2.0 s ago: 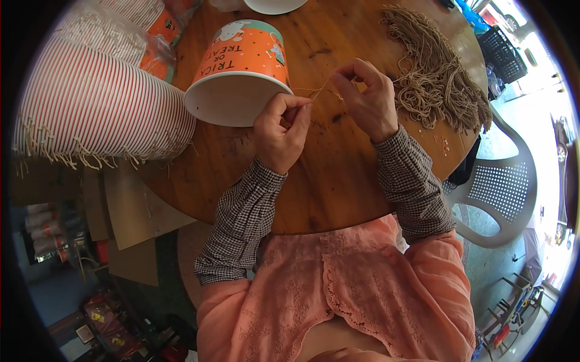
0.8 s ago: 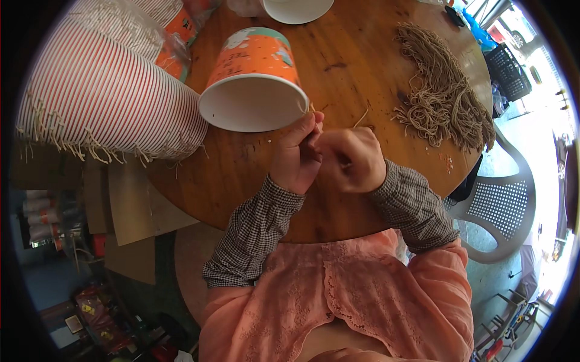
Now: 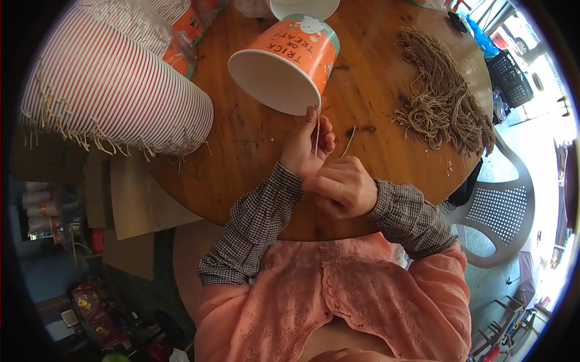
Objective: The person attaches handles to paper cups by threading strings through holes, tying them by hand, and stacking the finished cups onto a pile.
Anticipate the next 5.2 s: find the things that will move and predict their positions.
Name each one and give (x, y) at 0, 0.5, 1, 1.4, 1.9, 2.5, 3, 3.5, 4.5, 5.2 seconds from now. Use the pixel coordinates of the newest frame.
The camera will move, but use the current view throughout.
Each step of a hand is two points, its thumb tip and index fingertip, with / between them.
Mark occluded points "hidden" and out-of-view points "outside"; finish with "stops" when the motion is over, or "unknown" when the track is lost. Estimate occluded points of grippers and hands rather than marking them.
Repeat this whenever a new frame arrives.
orange Halloween paper cup: (285, 63) (291, 64) (300, 56) (341, 71) (294, 68) (286, 63) (282, 59) (275, 57) (273, 56) (278, 54)
piece of tan twine: (316, 149) (318, 154) (309, 154) (305, 140) (348, 70) (321, 97) (344, 81) (324, 118) (323, 118) (319, 111)
left hand: (313, 109)/(324, 120) (314, 115)/(318, 120) (298, 102)/(307, 100) (287, 89)/(288, 87) (247, 75)/(245, 67) (323, 111)/(332, 103) (325, 115)/(333, 113) (323, 112)/(324, 112) (315, 106)/(311, 113) (269, 73)/(252, 59)
right hand: (322, 193)/(312, 185) (320, 196)/(312, 189) (319, 200)/(308, 194) (323, 168)/(309, 166) (387, 74)/(379, 66) (370, 85)/(363, 82) (371, 79)/(363, 74) (330, 109)/(327, 104) (328, 112)/(330, 114) (338, 90)/(340, 90)

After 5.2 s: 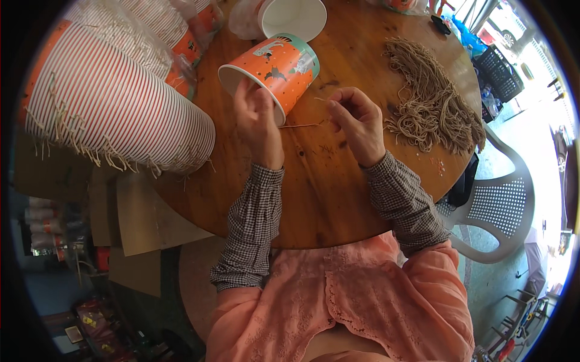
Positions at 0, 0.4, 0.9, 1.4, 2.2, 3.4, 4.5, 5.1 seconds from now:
orange Halloween paper cup: (272, 74) (285, 76) (285, 75) (289, 75) (302, 70) (269, 94) (266, 96) (260, 98)
piece of tan twine: (313, 125) (328, 94) (312, 109) (314, 111) (308, 114) (318, 106) (314, 112) (307, 112)
left hand: (265, 93)/(249, 81) (315, 108)/(302, 86) (312, 115)/(302, 97) (315, 117)/(305, 98) (308, 119)/(306, 113) (317, 108)/(314, 105) (313, 117)/(312, 113) (306, 112)/(311, 111)
right hand: (329, 105)/(330, 104) (339, 93)/(338, 91) (322, 112)/(322, 111) (320, 114)/(322, 110) (311, 119)/(320, 107) (330, 112)/(328, 111) (327, 119)/(324, 111) (319, 128)/(313, 120)

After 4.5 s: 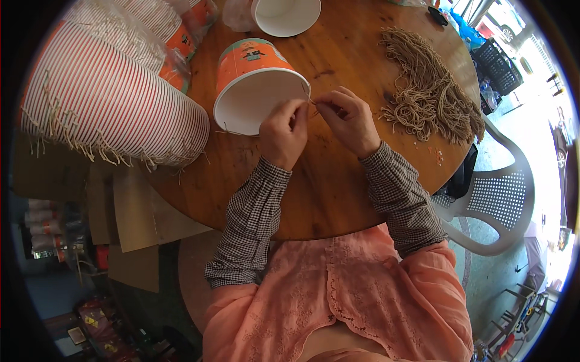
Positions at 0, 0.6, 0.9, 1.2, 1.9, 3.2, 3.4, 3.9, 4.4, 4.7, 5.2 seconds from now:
orange Halloween paper cup: (259, 86) (253, 87) (248, 90) (251, 89) (257, 89) (306, 112) (313, 113) (339, 122) (333, 133) (336, 136) (343, 140)
piece of tan twine: (308, 101) (301, 101) (308, 108) (300, 108) (292, 115) (299, 124) (309, 127) (346, 132) (342, 137) (338, 135) (332, 143)
left hand: (308, 106)/(306, 102) (300, 101)/(305, 100) (304, 104)/(304, 101) (295, 102)/(304, 103) (273, 121)/(274, 115) (332, 155)/(331, 147) (333, 151)/(331, 147) (323, 126)/(328, 135) (309, 127)/(319, 139) (320, 150)/(333, 144) (317, 149)/(327, 144)
right hand: (322, 107)/(318, 100) (313, 116)/(307, 108) (323, 101)/(318, 96) (329, 97)/(324, 87) (301, 121)/(300, 114) (338, 145)/(332, 136) (347, 131)/(343, 123) (358, 144)/(358, 138) (360, 150)/(361, 142) (343, 182)/(339, 173) (338, 156)/(335, 144)

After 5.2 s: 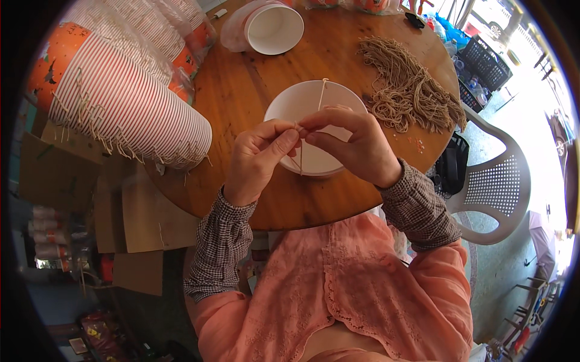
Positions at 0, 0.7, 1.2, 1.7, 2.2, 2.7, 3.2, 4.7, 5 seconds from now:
orange Halloween paper cup: (315, 125) (313, 124) (309, 123) (310, 125) (305, 129) (307, 129) (315, 136) (98, 30) hidden
left hand: (295, 133)/(304, 131) (297, 133)/(293, 129) (288, 131)/(296, 129) (292, 130)/(303, 129) (299, 156)/(297, 153) (309, 149)/(306, 145) (319, 147)/(316, 143) (58, 50)/(66, 43) unknown
right hand: (312, 137)/(309, 129) (314, 139)/(318, 133) (312, 139)/(313, 131) (312, 135)/(307, 129) (318, 125)/(318, 123) (318, 122)/(319, 117) (314, 130)/(318, 112) (367, 146)/(365, 141) (366, 144)/(363, 139)

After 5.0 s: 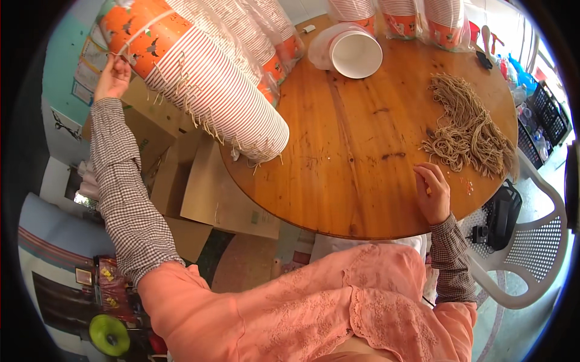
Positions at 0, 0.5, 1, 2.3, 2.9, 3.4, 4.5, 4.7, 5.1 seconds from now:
orange Halloween paper cup: (131, 27) (143, 32) (138, 40) hidden hidden (161, 38) stops
orange Halloween paper cup: (356, 55) (356, 55) (356, 55) (352, 56) (352, 61) (350, 68) (338, 102) (336, 100) (327, 94)
left hand: (105, 57)/(111, 59) (90, 35)/(88, 43) (111, 26)/(99, 32) (338, 74)/(335, 76) (335, 79)/(330, 80) (336, 82)/(332, 80) (312, 110)/(297, 95) (310, 109)/(290, 93) (351, 119)/(343, 106)
right hand: (420, 175)/(418, 169) (420, 178)/(418, 173) (403, 148)/(401, 143) (374, 62)/(383, 62) (375, 63)/(382, 64) (377, 78)/(380, 59) (425, 129)/(426, 127) (425, 132)/(427, 131) (391, 126)/(396, 125)

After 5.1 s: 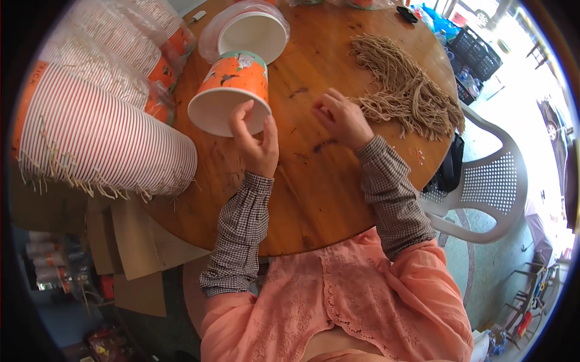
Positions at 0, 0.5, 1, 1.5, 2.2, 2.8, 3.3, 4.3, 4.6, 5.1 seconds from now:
orange Halloween paper cup: (231, 93) (197, 97) (197, 97) (197, 97) (197, 97) (206, 96) (235, 86) (249, 75) (257, 76) (282, 79)
piece of tan twine: (353, 101) (329, 117) (327, 107) (329, 112) (334, 111) (312, 109) (319, 107) (322, 103) (307, 112) (305, 98)
left hand: (268, 116)/(254, 103) (285, 116)/(285, 128) (274, 113)/(272, 115) (273, 114)/(270, 112) (276, 115)/(273, 114) (250, 98)/(216, 94) (257, 120)/(248, 109) (274, 101)/(266, 92) (259, 108)/(261, 104) (269, 114)/(266, 103)
right hand: (318, 110)/(323, 107) (292, 128)/(294, 124) (282, 115)/(283, 109) (281, 116)/(283, 113) (287, 116)/(290, 113) (289, 108)/(291, 107) (297, 106)/(296, 106) (287, 115)/(286, 114) (281, 131)/(281, 130) (302, 99)/(301, 97)

